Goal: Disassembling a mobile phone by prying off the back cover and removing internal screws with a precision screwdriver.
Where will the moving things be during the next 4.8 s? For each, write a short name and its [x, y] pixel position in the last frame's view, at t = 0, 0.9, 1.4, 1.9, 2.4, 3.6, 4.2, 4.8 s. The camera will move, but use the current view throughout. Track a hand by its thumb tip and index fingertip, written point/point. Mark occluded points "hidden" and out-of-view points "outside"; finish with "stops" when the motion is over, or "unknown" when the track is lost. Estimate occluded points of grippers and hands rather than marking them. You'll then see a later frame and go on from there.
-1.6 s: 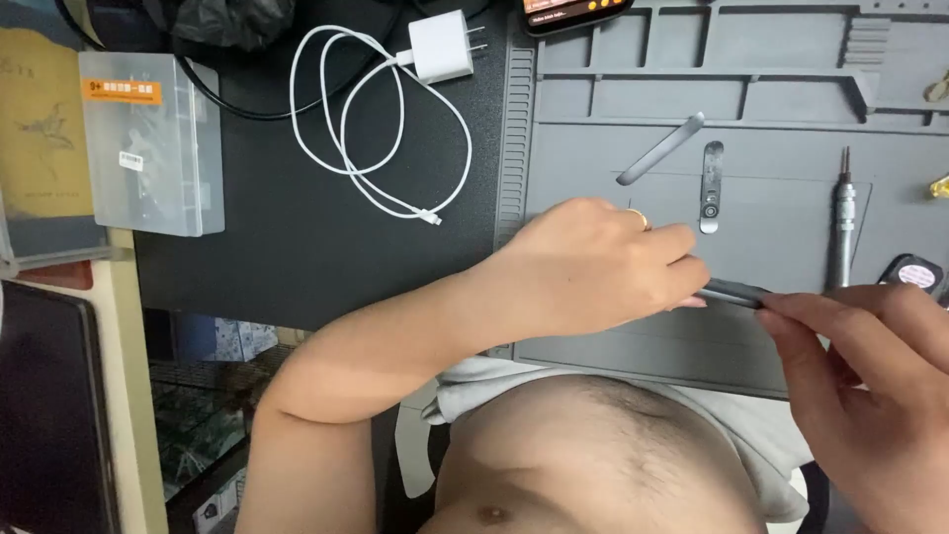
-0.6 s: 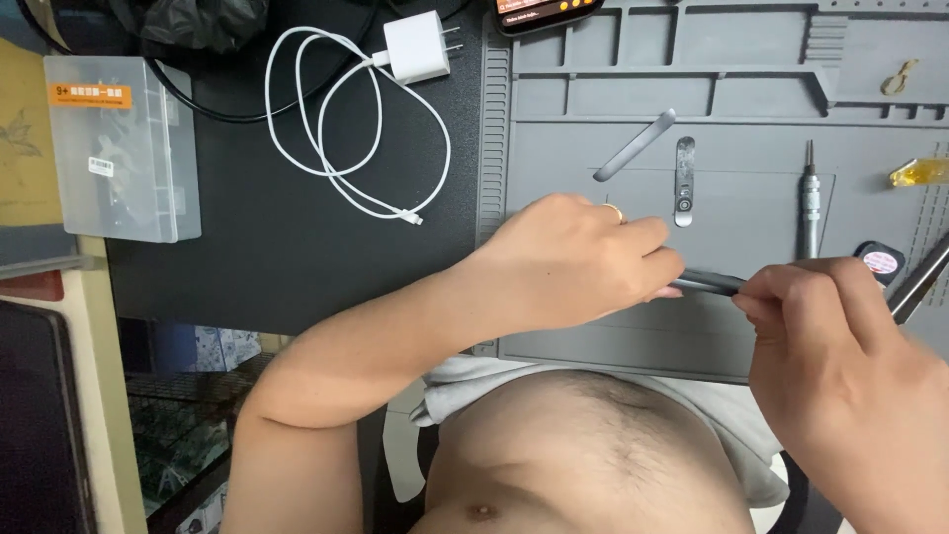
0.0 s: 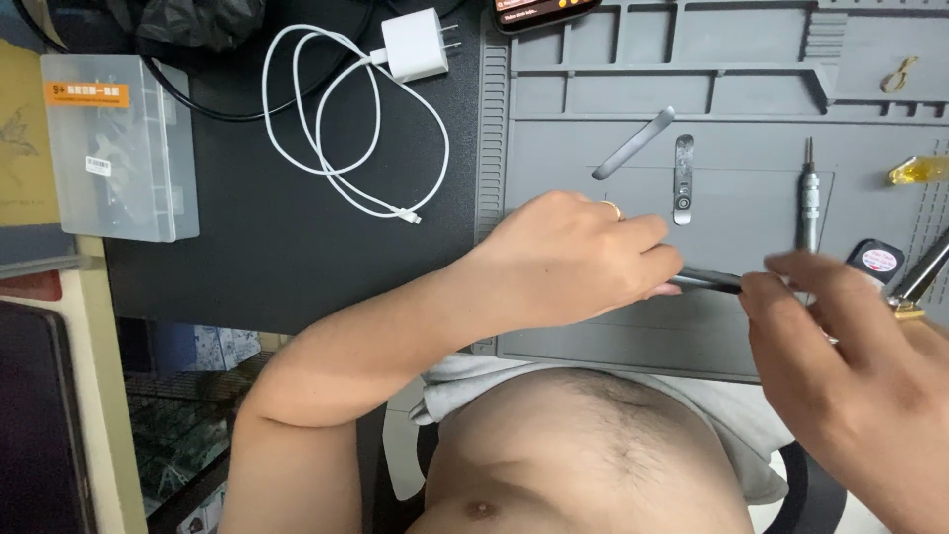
dark grey smartphone: [688, 277] [685, 272] [692, 272] [698, 277] [703, 277] [702, 272] [704, 313] [701, 310]
left hand: [670, 276]/[628, 266] [674, 280]/[636, 267] [670, 279]/[619, 267] [685, 287]/[644, 268] [696, 280]/[651, 262] [693, 275]/[644, 262] [705, 317]/[654, 294] [703, 317]/[645, 290]
right hand: [793, 286]/[760, 286] [797, 305]/[785, 307] [818, 313]/[787, 304] [853, 321]/[797, 316] [885, 311]/[837, 330] [809, 278]/[787, 275] [782, 351]/[773, 327] [794, 334]/[782, 323]

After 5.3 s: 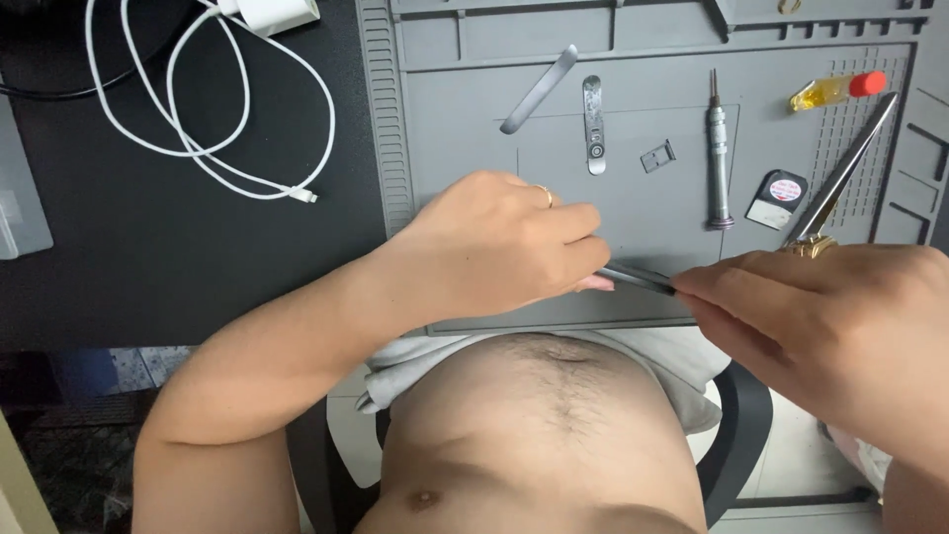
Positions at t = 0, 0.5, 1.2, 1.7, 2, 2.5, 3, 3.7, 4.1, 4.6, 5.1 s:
dark grey smartphone: [608, 270] [607, 270] [601, 260] [604, 250] [606, 247] [604, 249] [605, 256] stops
black-handled flat pry blade: [777, 199] [777, 199] [784, 202] [752, 290] [734, 300] [724, 300] [715, 306] [698, 311] [685, 311] [681, 310] [659, 309]
left hand: [610, 280]/[551, 259] [609, 280]/[548, 261] [576, 246]/[537, 250] [594, 255]/[548, 234] [596, 252]/[549, 230] [596, 253]/[547, 237] [595, 257]/[550, 245] [599, 260]/[552, 248] [596, 259]/[553, 249] stops
right hand: [690, 292]/[688, 280] [700, 256]/[675, 251] [781, 227]/[798, 168] [746, 275]/[753, 263] [729, 281]/[743, 280] [729, 283]/[739, 284] [759, 286]/[729, 294] [730, 294]/[704, 299] [714, 290]/[694, 294] [706, 305]/[697, 292] [687, 288]/[680, 294]

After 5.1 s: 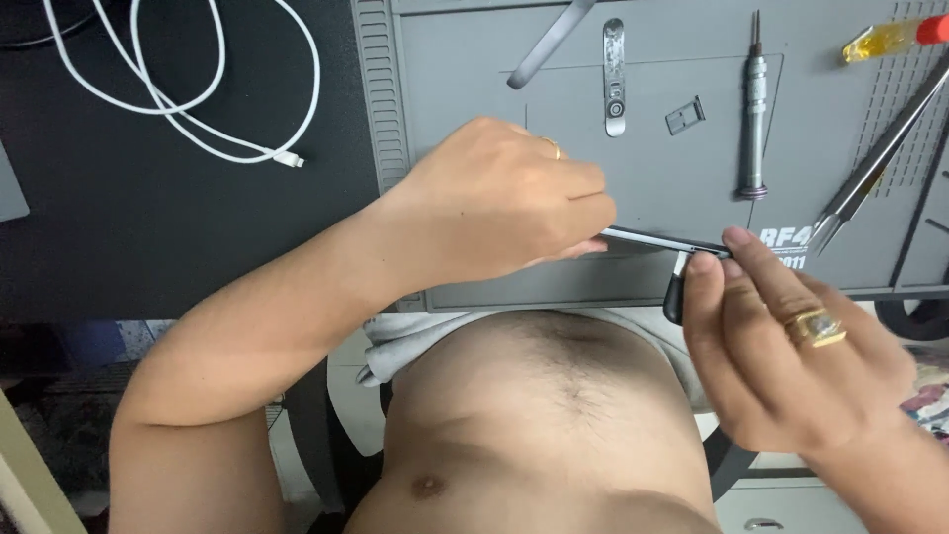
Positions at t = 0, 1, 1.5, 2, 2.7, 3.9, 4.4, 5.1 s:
dark grey smartphone: [614, 234] [613, 237] [613, 232] [615, 224] [616, 224] [658, 241] [614, 244] [576, 217]
black-handled flat pry blade: [676, 289] [671, 291] [716, 267] [794, 237] [836, 232] [683, 296] [669, 293] [651, 260]
left hand: [597, 231]/[549, 219] [598, 231]/[551, 223] [598, 226]/[552, 216] [603, 219]/[551, 208] [609, 223]/[552, 210] [641, 230]/[620, 241] [630, 219]/[622, 245] [619, 206]/[612, 217]
right hand: [710, 265]/[700, 272] [695, 270]/[697, 278] [711, 272]/[703, 248] [782, 263]/[794, 192] [855, 250]/[855, 184] [696, 308]/[693, 314] [672, 303]/[677, 320] [666, 259]/[709, 286]

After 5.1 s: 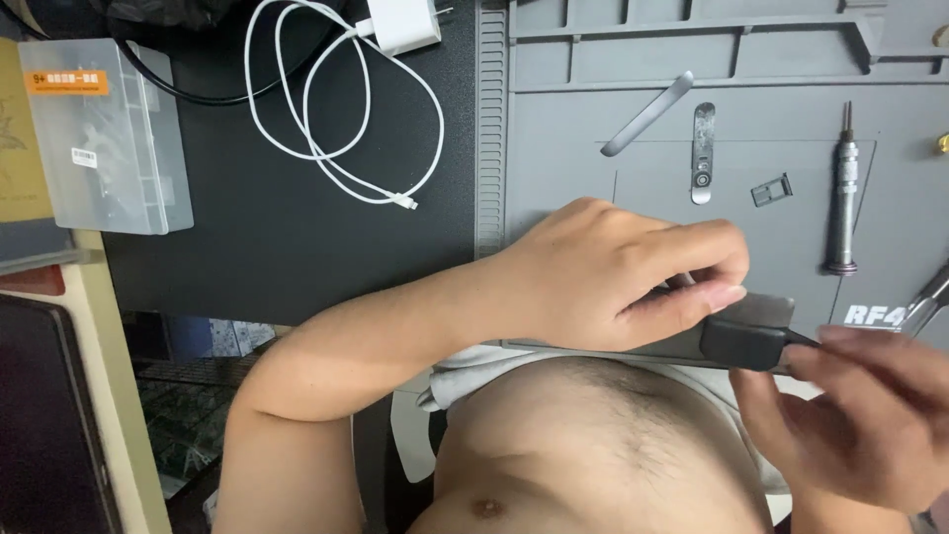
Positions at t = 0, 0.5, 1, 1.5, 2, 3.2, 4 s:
dark grey smartphone: [676, 285] [752, 324] [745, 326] [732, 311] [719, 301] stops
black-handled flat pry blade: [746, 331] [773, 345] [878, 345] outside [899, 401] [816, 367] [782, 358]
left hand: [719, 281]/[709, 288] [730, 306]/[735, 300] [747, 331]/[695, 293] [738, 320]/[658, 288] [714, 294]/[647, 278] [720, 299]/[653, 276] [719, 306]/[652, 283]
right hand: [749, 328]/[794, 359] [728, 336]/[774, 314] [888, 348]/[832, 305] outside/[890, 390] [887, 387]/[896, 393] [905, 365]/[836, 361] [808, 351]/[799, 345]

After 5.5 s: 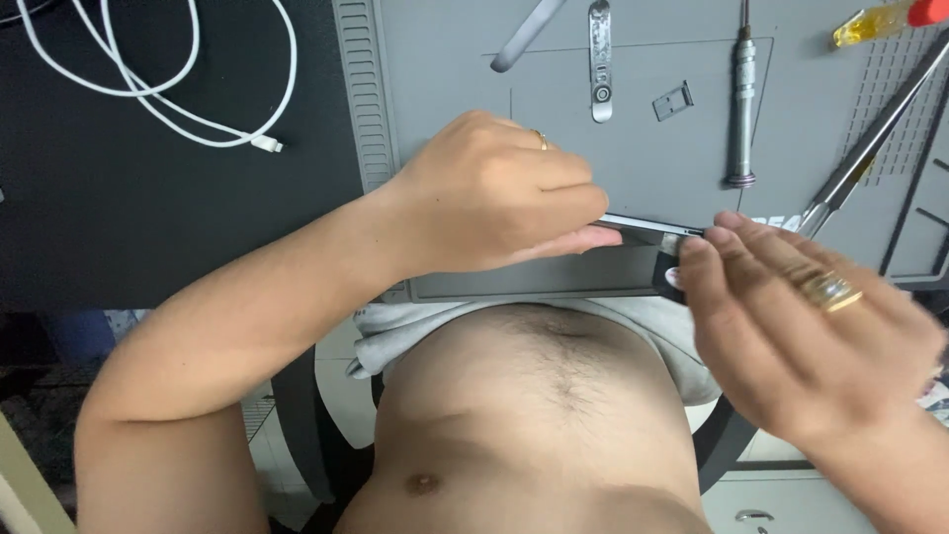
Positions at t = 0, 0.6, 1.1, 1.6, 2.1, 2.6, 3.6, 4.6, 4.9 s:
dark grey smartphone: [611, 223] [613, 230] [615, 233] [614, 229] [617, 231] [609, 231] [592, 221] [573, 237] [574, 234]
black-handled flat pry blade: [672, 268] [704, 263] [827, 206] [826, 231] [848, 265] [860, 317] [814, 141] stops
left hand: [623, 229]/[539, 217] [622, 226]/[539, 217] [616, 230]/[545, 216] [621, 228]/[543, 215] [625, 236]/[547, 217] [622, 242]/[539, 216] [551, 227]/[512, 212] [534, 208]/[515, 236] [551, 221]/[529, 235]
right hand: [686, 255]/[690, 257] [738, 246]/[709, 248] [812, 213]/[821, 166] [827, 250]/[795, 243] [843, 299]/[809, 293] [869, 338]/[840, 345] [718, 246]/[721, 252] [727, 242]/[689, 292] [783, 241]/[737, 249]

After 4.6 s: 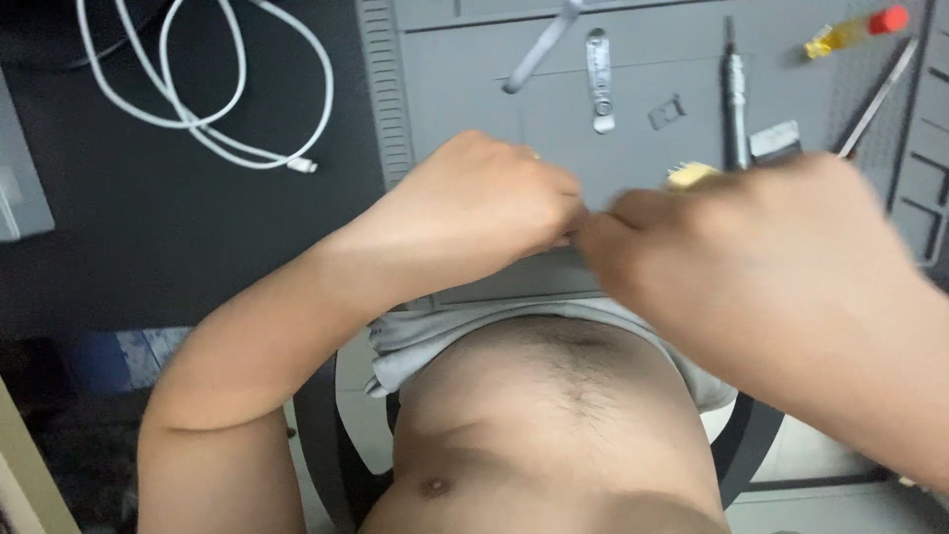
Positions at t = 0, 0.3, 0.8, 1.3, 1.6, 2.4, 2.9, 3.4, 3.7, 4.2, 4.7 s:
dark grey smartphone: [575, 237] [576, 237] [612, 232] [618, 231] [614, 233] [588, 221] [586, 216] [593, 220] [595, 217] [613, 223] [603, 205]
black-handled flat pry blade: [776, 145] [776, 145] [786, 147] [782, 150] [820, 152] [648, 244] [629, 252] [645, 247] [632, 256] [644, 262] [667, 250]
left hand: [539, 216]/[524, 240] [555, 226]/[536, 239] [568, 230]/[541, 218] [574, 224]/[554, 218] [571, 228]/[544, 222] [561, 229]/[529, 217] [562, 225]/[523, 215] [559, 221]/[526, 213] [568, 226]/[533, 213] [598, 217]/[564, 212] [569, 211]/[585, 208]
right hand: [709, 232]/[680, 276] [754, 225]/[716, 233] [758, 173]/[810, 134] [765, 190]/[813, 144] [818, 166]/[852, 161] [671, 250]/[672, 238] [642, 304]/[640, 255] [669, 255]/[661, 244] [667, 242]/[644, 263] [668, 299]/[658, 260] [697, 277]/[678, 243]

